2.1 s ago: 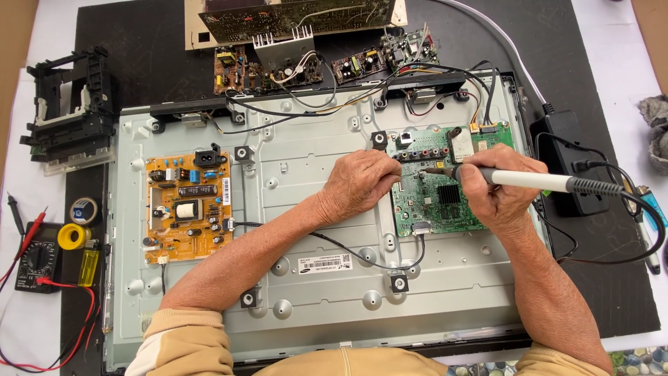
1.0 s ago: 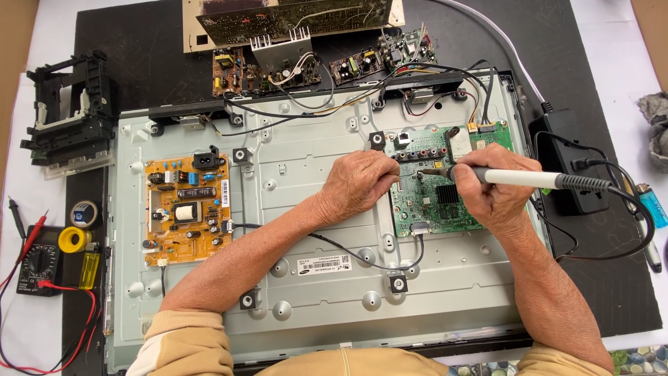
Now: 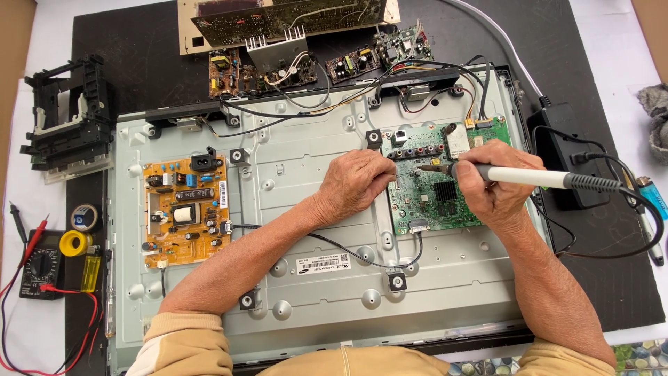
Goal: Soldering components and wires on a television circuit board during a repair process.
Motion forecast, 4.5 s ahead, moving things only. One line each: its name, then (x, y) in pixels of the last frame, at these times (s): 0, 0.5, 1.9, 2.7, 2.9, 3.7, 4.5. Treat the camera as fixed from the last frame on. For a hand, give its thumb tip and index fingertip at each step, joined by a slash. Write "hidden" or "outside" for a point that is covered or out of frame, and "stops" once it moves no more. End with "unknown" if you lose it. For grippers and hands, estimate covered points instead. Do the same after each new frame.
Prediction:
white and grey soldering iron: (519, 175) (513, 175) (510, 175) (516, 176) (506, 180) (486, 199) (495, 195)
right hand: (457, 158)/(460, 160) (452, 158)/(455, 161) (460, 158)/(461, 166) (462, 160)/(463, 166) (459, 162)/(458, 170) (436, 175)/(444, 176) (441, 174)/(447, 175)

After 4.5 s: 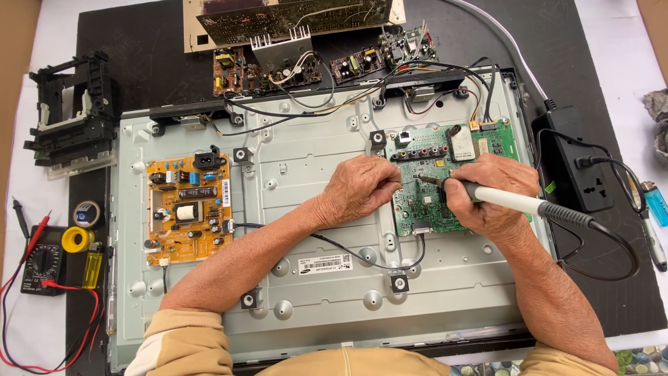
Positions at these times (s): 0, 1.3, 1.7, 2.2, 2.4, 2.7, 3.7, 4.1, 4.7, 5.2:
white and grey soldering iron: (501, 198) (504, 197) (502, 197) (502, 197) (503, 197) (504, 196) (510, 183) (507, 188) stops

